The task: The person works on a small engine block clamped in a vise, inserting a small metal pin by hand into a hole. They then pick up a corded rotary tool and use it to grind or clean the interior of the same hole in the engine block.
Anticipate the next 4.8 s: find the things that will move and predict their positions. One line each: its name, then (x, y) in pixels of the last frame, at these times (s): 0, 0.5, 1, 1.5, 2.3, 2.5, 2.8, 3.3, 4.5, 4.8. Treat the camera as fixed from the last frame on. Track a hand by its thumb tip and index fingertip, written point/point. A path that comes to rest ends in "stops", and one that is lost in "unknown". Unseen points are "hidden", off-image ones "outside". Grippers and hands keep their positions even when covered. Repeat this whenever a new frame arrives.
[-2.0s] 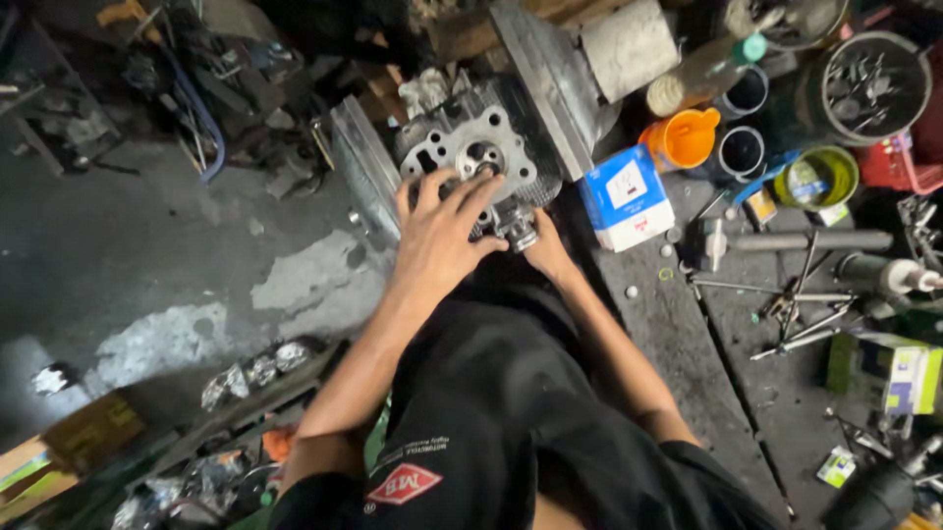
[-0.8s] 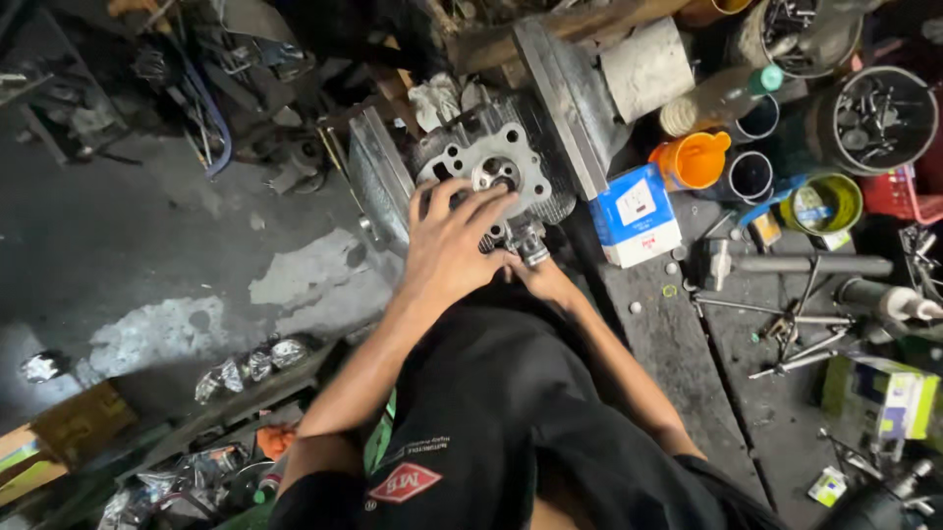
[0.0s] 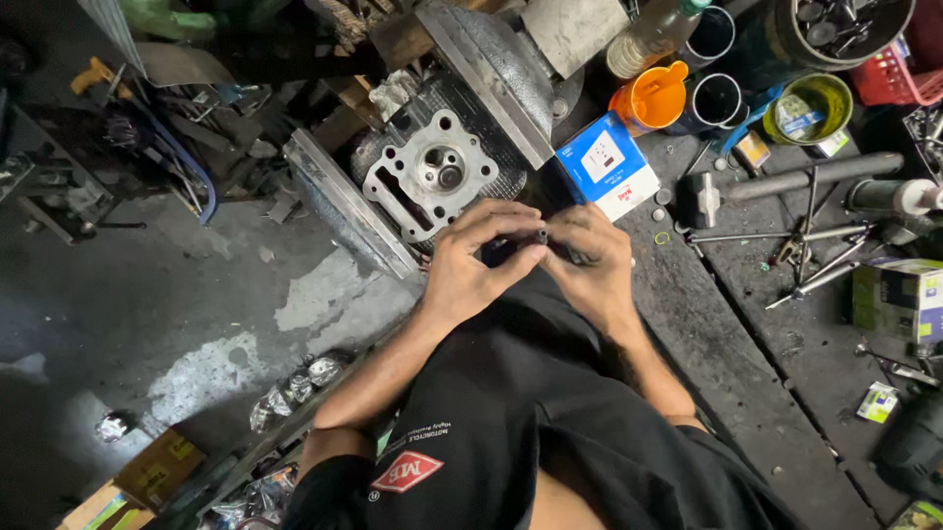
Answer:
small metal pin: (548, 233) (530, 232) (498, 234) (474, 248) (487, 258) (491, 254) (482, 258) (487, 256) (499, 265) (497, 271)
left hand: (539, 251)/(537, 225) (527, 256)/(521, 228) (486, 245)/(498, 227) (482, 249)/(470, 239) (490, 272)/(487, 252) (489, 269)/(483, 246) (486, 264)/(483, 245) (472, 264)/(481, 241) (488, 273)/(487, 258) (488, 278)/(490, 264)
right hand: (534, 248)/(545, 233) (536, 237)/(540, 225) (505, 237)/(508, 232) (490, 260)/(492, 257) (490, 263)/(499, 256) (494, 251)/(501, 246) (491, 258)/(497, 251) (486, 262)/(490, 258) (497, 269)/(506, 253) (493, 273)/(500, 263)

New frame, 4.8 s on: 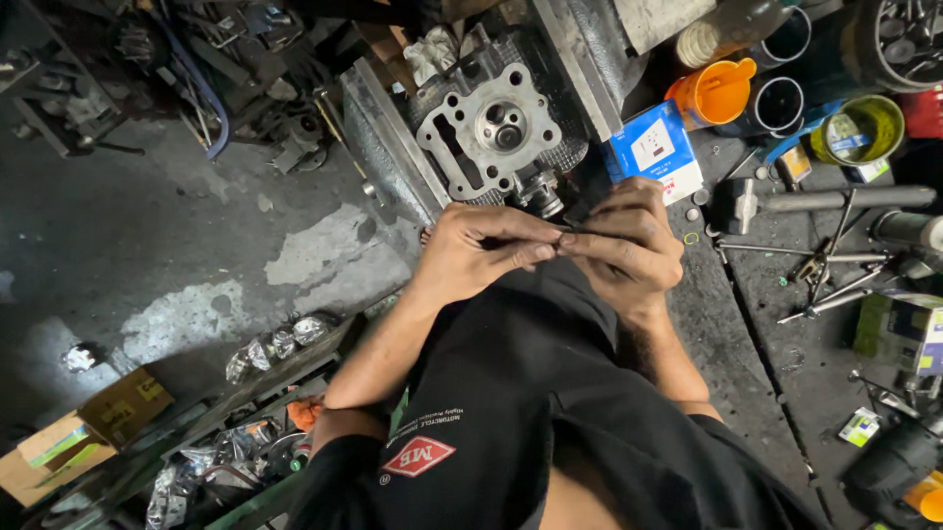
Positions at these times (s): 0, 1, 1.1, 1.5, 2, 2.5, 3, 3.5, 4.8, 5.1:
small metal pin: (558, 243) (556, 237) (564, 232) (553, 223) (560, 236) (555, 246) (562, 231) (564, 233) (567, 241) (574, 245)
left hand: (545, 249)/(550, 234) (553, 251)/(554, 223) (553, 242)/(556, 219) (545, 229)/(540, 212) (552, 234)/(554, 222) (545, 244)/(545, 229) (559, 252)/(553, 211) (552, 238)/(541, 207) (564, 264)/(573, 221) (556, 256)/(573, 232)
right hand: (553, 244)/(568, 234) (563, 236)/(576, 230) (570, 225)/(579, 220) (559, 216)/(573, 212) (598, 247)/(585, 252) (609, 241)/(583, 263) (599, 236)/(581, 208) (596, 241)/(581, 226) (589, 254)/(581, 246) (611, 228)/(602, 235)

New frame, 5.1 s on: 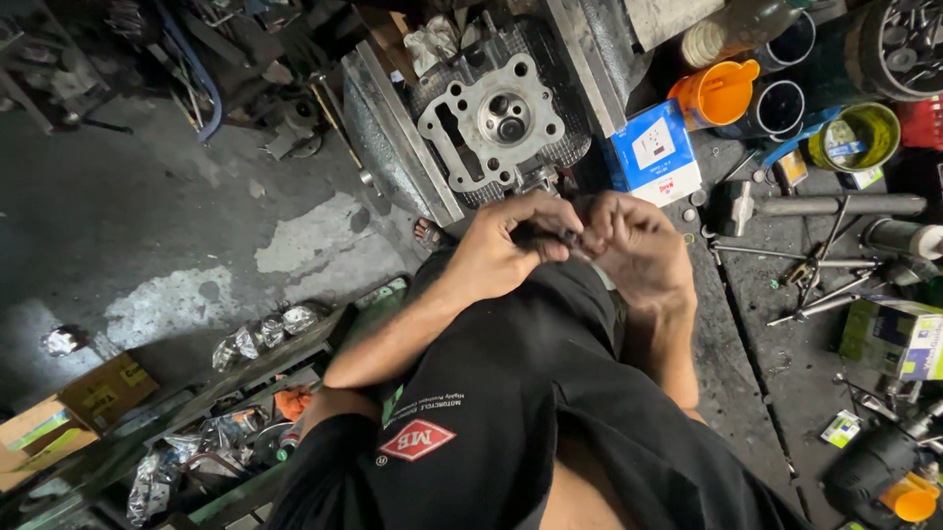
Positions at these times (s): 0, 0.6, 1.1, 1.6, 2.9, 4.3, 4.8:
small metal pin: (572, 240) (546, 217) (554, 252) (556, 263) (561, 255) (541, 264) (549, 233)
left hand: (553, 250)/(571, 226) (540, 225)/(546, 203) (548, 275)/(560, 239) (558, 294)/(561, 240) (556, 273)/(559, 245) (533, 265)/(532, 247) (515, 242)/(540, 234)
right hand: (610, 223)/(600, 230) (577, 267)/(564, 222) (560, 271)/(558, 255) (569, 274)/(558, 265) (578, 276)/(582, 257) (572, 292)/(557, 276) (621, 279)/(546, 228)

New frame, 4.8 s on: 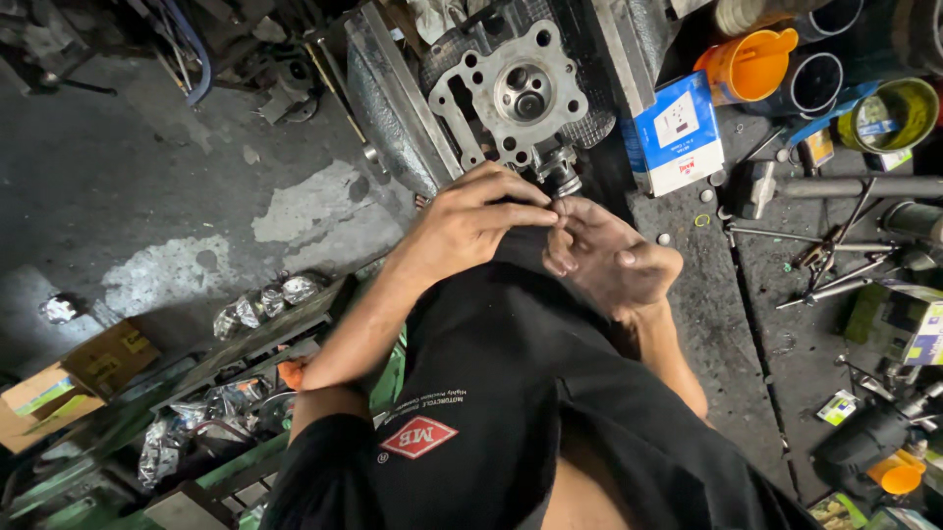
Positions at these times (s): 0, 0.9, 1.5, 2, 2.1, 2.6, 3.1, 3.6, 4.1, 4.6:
small metal pin: (558, 215) (534, 196) (554, 201) hidden hidden hidden hidden hidden hidden hidden
left hand: (522, 225)/(549, 217) (513, 206)/(494, 222) (532, 218)/(505, 235) (545, 193)/(514, 211) (551, 188)/(516, 205) (601, 213)/(595, 176) (338, 155)/(297, 141) (335, 194)/(306, 181) (438, 230)/(427, 210) (488, 269)/(472, 257)
right hand: (633, 264)/(555, 210) (541, 203)/(547, 204) (570, 207)/(627, 227) (614, 208)/(648, 233) (614, 207)/(644, 200) (553, 228)/(538, 219) (622, 171)/(610, 176) (577, 227)/(568, 222) (567, 280)/(575, 253) (606, 224)/(616, 189)

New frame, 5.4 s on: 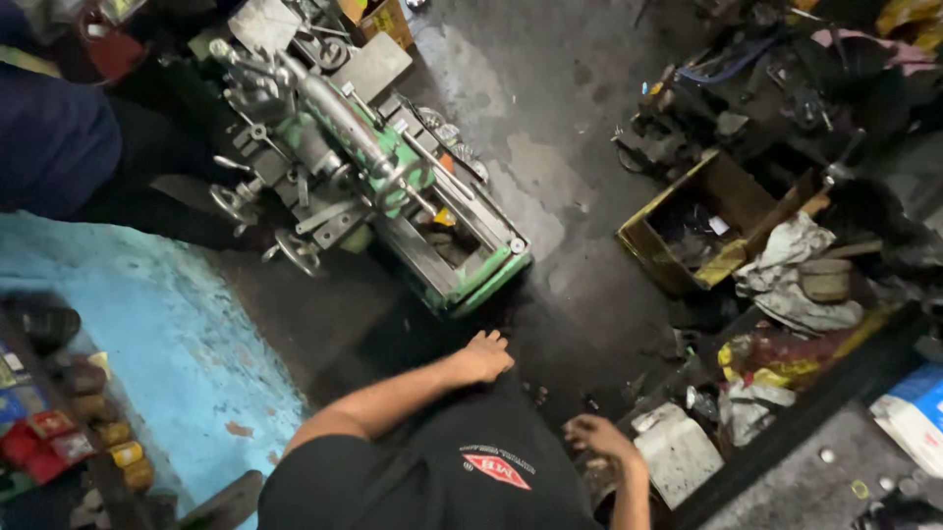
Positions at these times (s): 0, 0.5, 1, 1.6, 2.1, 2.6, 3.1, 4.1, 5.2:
left hand: (493, 372)/(501, 371) (468, 393)/(472, 391) (520, 421)/(514, 427) (526, 425)/(522, 439) (510, 435)/(504, 457) (535, 349)/(525, 340) (566, 297)/(566, 299) outside outside
right hand: (566, 423)/(562, 419) (577, 475)/(572, 478) (595, 345)/(591, 345) (555, 323)/(559, 328) (538, 348)/(535, 352) (630, 300)/(634, 309) (689, 381)/(675, 374) (852, 296)/(853, 289) (838, 285)/(858, 279)

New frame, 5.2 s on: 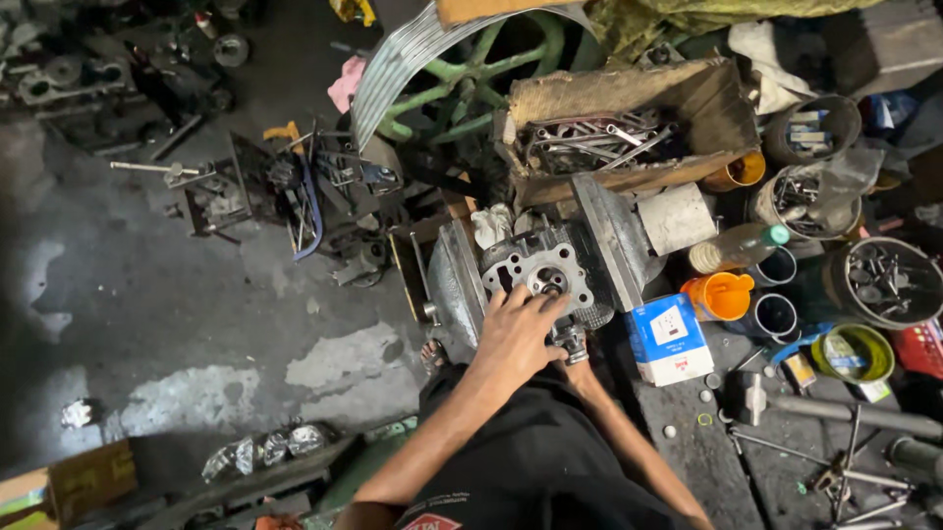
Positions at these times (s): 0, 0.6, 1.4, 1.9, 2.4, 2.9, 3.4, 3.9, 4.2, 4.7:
left hand: (562, 361)/(565, 295) (568, 364)/(567, 291) (569, 356)/(564, 302) (568, 363)/(560, 317) (571, 362)/(564, 295) (562, 363)/(563, 295) (565, 359)/(559, 300) (575, 347)/(579, 335) (539, 387)/(545, 382) (542, 321)/(534, 306)
right hand: (541, 345)/(546, 315) (544, 352)/(547, 335) (542, 356)/(552, 337) (540, 354)/(542, 346) (555, 338)/(560, 316) (548, 333)/(539, 318) (549, 331)/(543, 311) (556, 340)/(558, 319) (571, 334)/(568, 320) (537, 327)/(534, 314)

